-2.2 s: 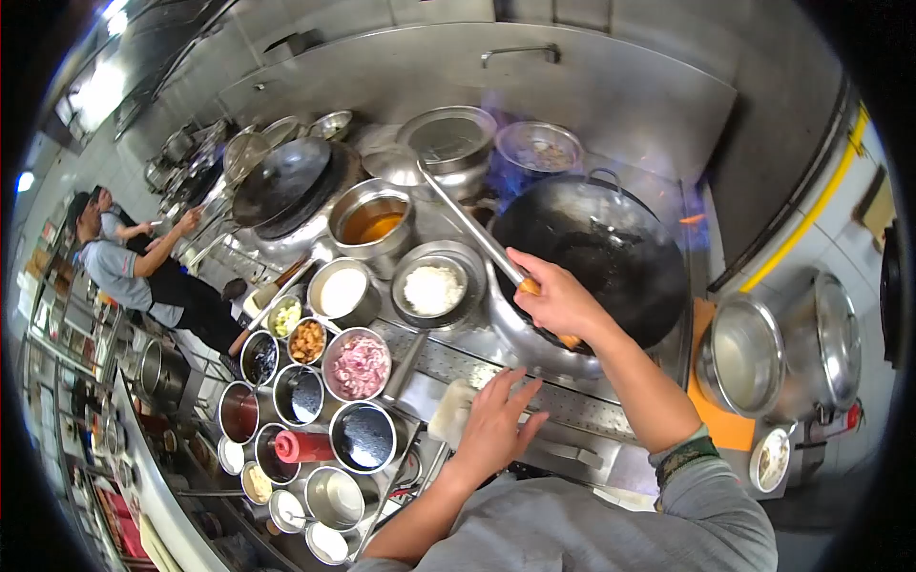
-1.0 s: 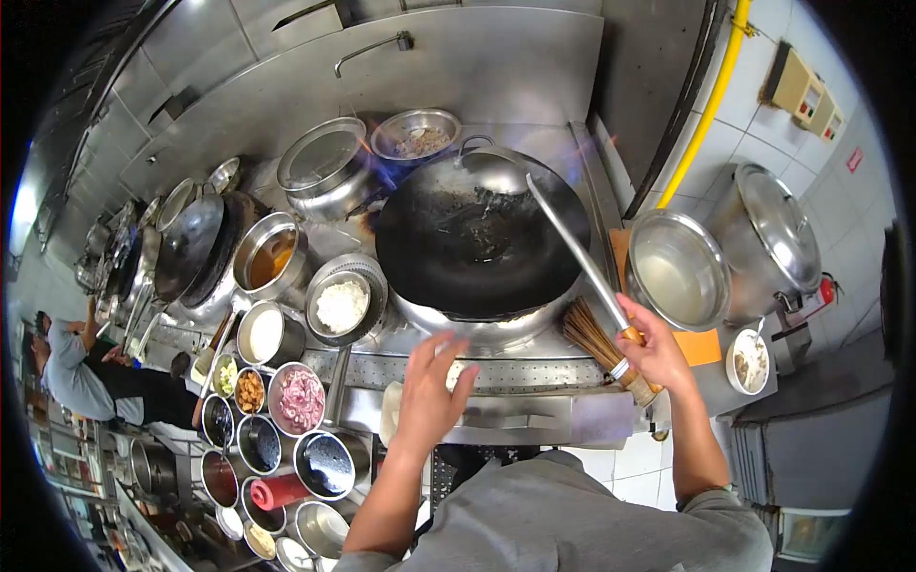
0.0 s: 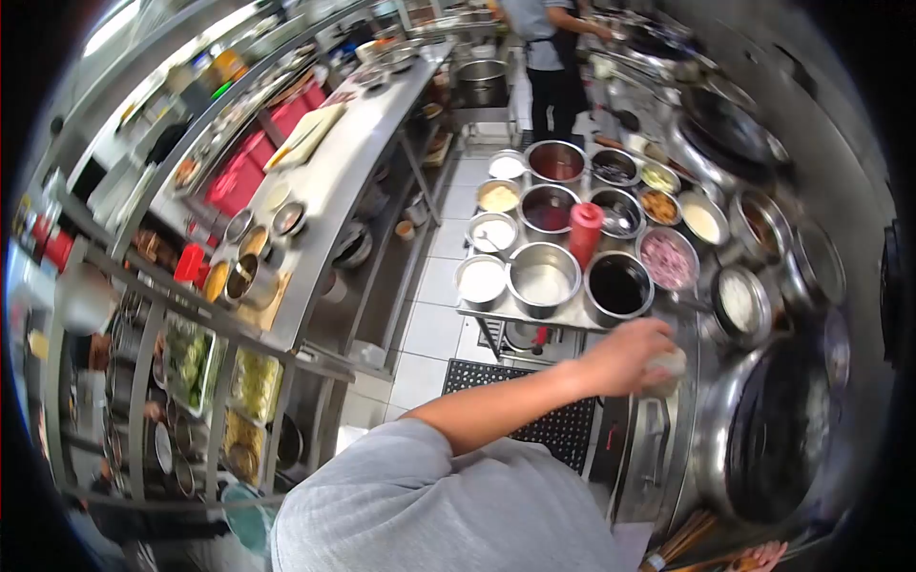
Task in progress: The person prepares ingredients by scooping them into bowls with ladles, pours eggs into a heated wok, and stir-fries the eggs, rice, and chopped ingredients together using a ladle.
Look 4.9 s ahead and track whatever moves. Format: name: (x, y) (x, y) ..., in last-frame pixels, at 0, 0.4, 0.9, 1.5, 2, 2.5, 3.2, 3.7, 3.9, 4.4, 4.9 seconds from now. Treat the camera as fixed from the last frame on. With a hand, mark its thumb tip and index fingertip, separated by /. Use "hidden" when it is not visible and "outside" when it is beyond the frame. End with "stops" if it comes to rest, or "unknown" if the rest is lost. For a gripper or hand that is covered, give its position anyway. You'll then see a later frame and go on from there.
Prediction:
long steel ladle with wooden handle: (708, 562) (784, 374) (375, 147) (268, 164) (253, 195) (259, 200) (247, 178) (241, 176) (245, 183) (231, 185) (214, 216)
small steel bowl for diced meat: (289, 217) (289, 217) (284, 217) (264, 190) (280, 207) (275, 219) (275, 218) (263, 219) (261, 231) (264, 269) (267, 282)
small steel bowl for chopped vegetables: hidden hidden (301, 222) (280, 199) (305, 217) (295, 231) stops
left hand: (662, 374)/(671, 349) (333, 246)/(338, 247) (285, 228)/(292, 235) (264, 203)/(266, 205) (286, 224)/(285, 230) (281, 240)/(275, 248) (274, 238)/(272, 244) (266, 244)/(267, 248) (265, 261)/(265, 263) (270, 300)/(270, 301) (275, 315)/(276, 315)
right hand: (782, 552)/(791, 529) (765, 378)/(768, 352) (373, 210)/(376, 204) (287, 175)/(287, 178) (278, 183)/(272, 187) (278, 186)/(278, 193) (261, 158)/(258, 167) (255, 156)/(250, 169) (257, 167)/(255, 172) (242, 168)/(240, 175) (222, 205)/(222, 208)

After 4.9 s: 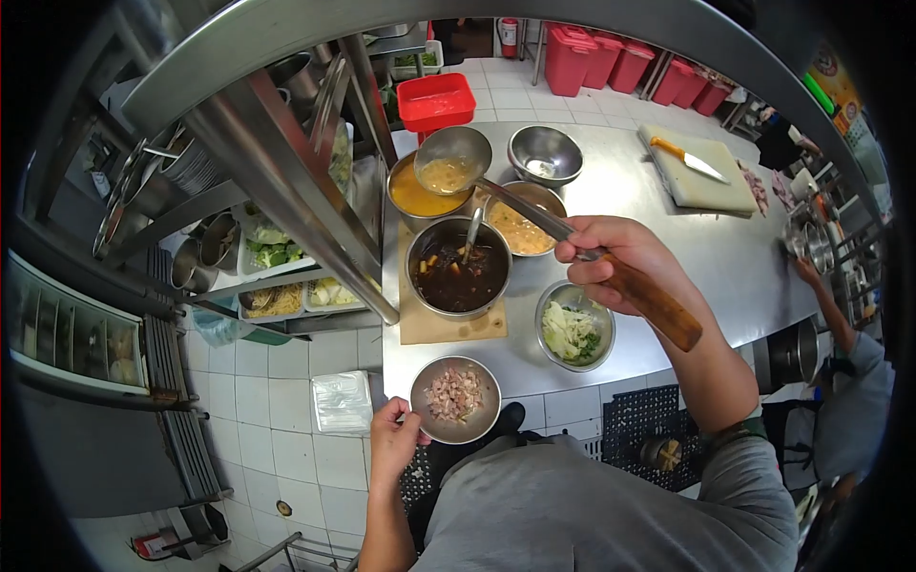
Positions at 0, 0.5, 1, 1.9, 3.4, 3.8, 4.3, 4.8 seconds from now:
long steel ladle with wooden handle: (541, 219) (507, 225) (506, 230) (555, 282) hidden hidden hidden hidden
small steel bowl for diced meat: (455, 399) (437, 412) (437, 410) (496, 203) outside outside hidden hidden
left hand: (415, 412)/(414, 420) (401, 427)/(400, 433) (399, 424)/(399, 429) (469, 216)/(465, 219) outside outside outside unknown
right hand: (578, 240)/(569, 235) (533, 262)/(519, 248) (541, 245)/(535, 247) (616, 374)/(586, 398) unknown

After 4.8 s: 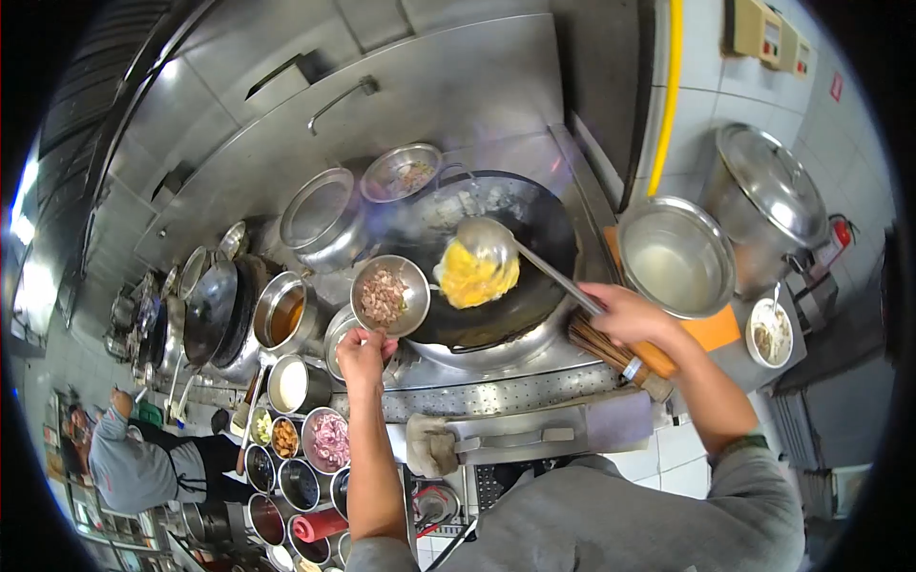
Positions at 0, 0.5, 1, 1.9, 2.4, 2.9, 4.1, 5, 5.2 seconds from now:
long steel ladle with wooden handle: (558, 279) (585, 270) (513, 304) hidden (524, 333) (547, 283) (519, 307) (548, 312) (544, 291)
small steel bowl for diced meat: (389, 296) (451, 233) (380, 287) outside hidden hidden hidden hidden hidden
left hand: (379, 330)/(376, 340) (435, 254)/(433, 242) (388, 322)/(387, 326) outside outside (484, 420)/(470, 399) (474, 369)/(462, 371) (473, 369)/(460, 370) (482, 368)/(473, 368)
right hand: (599, 326)/(579, 289) (647, 326)/(620, 281) (572, 363)/(537, 313) unknown

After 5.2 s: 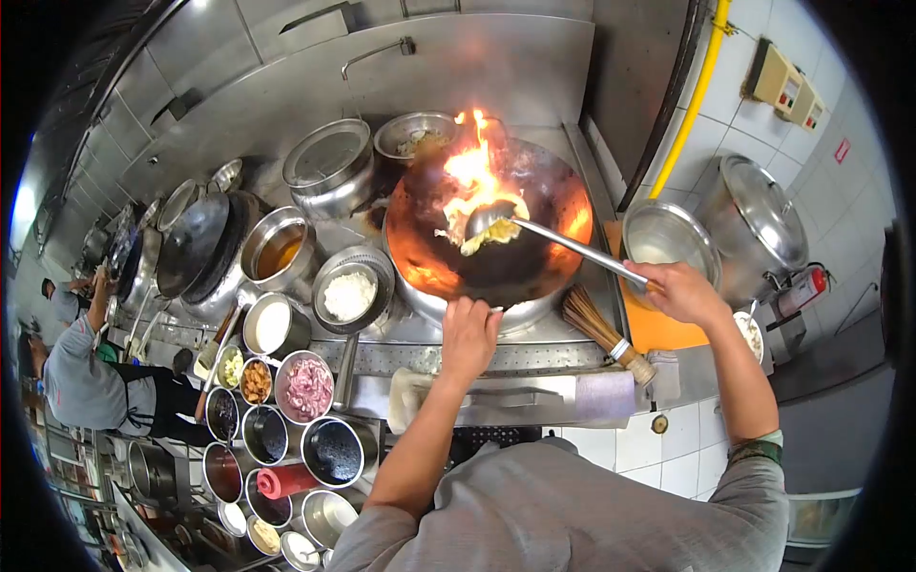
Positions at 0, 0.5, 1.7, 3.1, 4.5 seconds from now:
left hand: (497, 316)/(488, 315) (506, 306)/(494, 304) (498, 302)/(487, 296) (503, 332)/(489, 328) (491, 432)/(488, 430)
right hand: (656, 296)/(631, 265) (683, 303)/(659, 271) (648, 313)/(637, 282) (671, 305)/(651, 272) (634, 299)/(621, 265)

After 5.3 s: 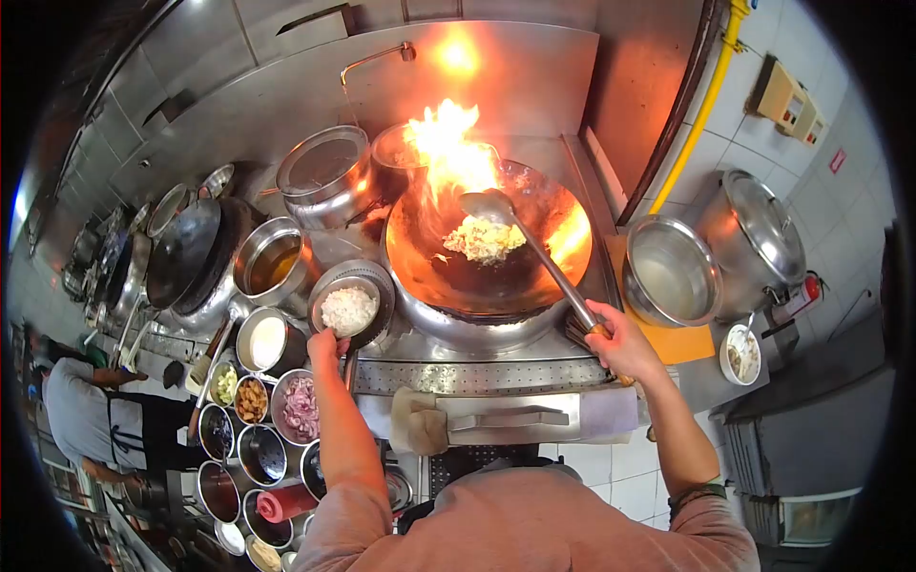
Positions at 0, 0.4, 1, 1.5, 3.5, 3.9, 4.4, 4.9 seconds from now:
long steel ladle with wooden handle: (550, 267) (578, 272) (654, 271) (617, 259) (555, 286) (545, 153) (548, 164) (551, 186)
small steel bowl for chopped vegetables: hidden hidden hidden hidden outside (353, 334) (351, 307) (351, 307)
small steel bowl for rice: (348, 307) (340, 277) (484, 216) (466, 215) hidden hidden hidden hidden
left hand: (330, 330)/(339, 332) (319, 317)/(322, 319) (468, 241)/(463, 239) (439, 235)/(437, 233) outside (343, 365)/(342, 372) (493, 330)/(477, 308) (513, 353)/(506, 353)
right hand: (589, 343)/(588, 309) (643, 343)/(632, 307) (717, 360)/(709, 321) (679, 340)/(671, 308) (566, 332)/(597, 294) (585, 36)/(588, 68) (564, 64)/(575, 89) (576, 71)/(585, 90)

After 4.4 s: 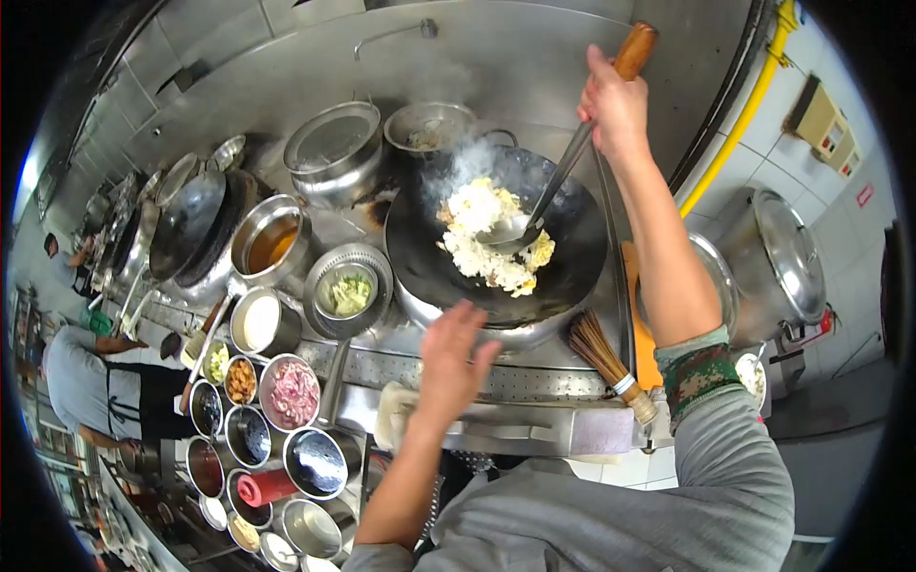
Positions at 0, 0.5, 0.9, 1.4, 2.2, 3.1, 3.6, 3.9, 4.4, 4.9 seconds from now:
long steel ladle with wooden handle: (565, 164) (567, 190) (551, 186) (560, 188) (543, 186) (681, 134) (540, 193) (545, 195) (554, 199) (567, 204)
large black wok: (495, 233) (499, 241) (501, 240) (494, 233) (509, 249) stops
small steel bowl for chopped vegetables: (348, 292) (348, 292) (348, 292) (348, 292) (344, 295) (436, 188) (210, 432) outside hidden hidden
left hand: (486, 342)/(471, 317) (505, 370)/(498, 368) (499, 369)/(493, 365) (502, 330)/(494, 321) (331, 322)/(336, 326) (413, 222)/(409, 221) (240, 455)/(241, 452) outside outside (505, 356)/(488, 332)
right hand: (593, 51)/(603, 80) (606, 60)/(615, 83) (576, 59)/(588, 83) (591, 71)/(604, 101) (564, 70)/(577, 96) (762, 15)/(769, 63) (602, 118)/(587, 104) (574, 157)/(558, 153) (558, 124)/(563, 128) (592, 89)/(606, 125)

